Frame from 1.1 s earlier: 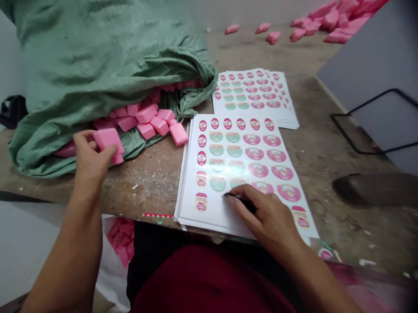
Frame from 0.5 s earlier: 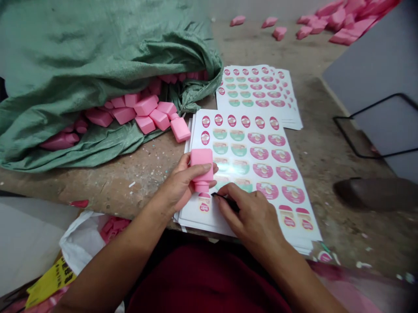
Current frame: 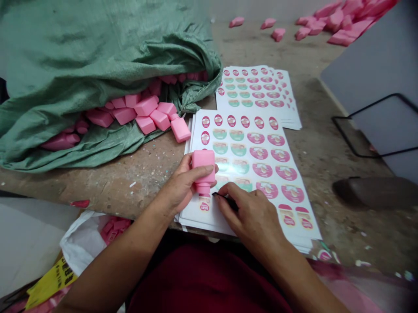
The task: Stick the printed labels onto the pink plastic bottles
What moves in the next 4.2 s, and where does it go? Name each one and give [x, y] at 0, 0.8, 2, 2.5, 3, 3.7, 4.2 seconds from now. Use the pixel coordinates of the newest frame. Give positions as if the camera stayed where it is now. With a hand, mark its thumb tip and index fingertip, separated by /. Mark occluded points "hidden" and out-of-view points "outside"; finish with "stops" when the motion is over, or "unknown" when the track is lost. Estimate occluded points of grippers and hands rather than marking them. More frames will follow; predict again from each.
pink plastic bottle: [203, 170] [203, 170] [223, 200] [217, 201] [222, 205] [222, 202] [229, 204]
black tweezers: [227, 200] [235, 203] [263, 194] [265, 198] [258, 204] [262, 204] [268, 206]
pink and cream printed label: [204, 203] [206, 201] [231, 201] [223, 201] [229, 206] [231, 207] [239, 213]
left hand: [214, 167]/[206, 156] [211, 164]/[206, 154] [238, 185]/[227, 171] [231, 193]/[220, 173] [231, 189]/[218, 173] [235, 191]/[217, 169] [243, 198]/[223, 172]
right hand: [221, 194]/[220, 199] [216, 195]/[228, 204] [242, 189]/[254, 201] [248, 192]/[252, 200] [243, 198]/[243, 200] [240, 204]/[238, 199] [247, 202]/[248, 207]

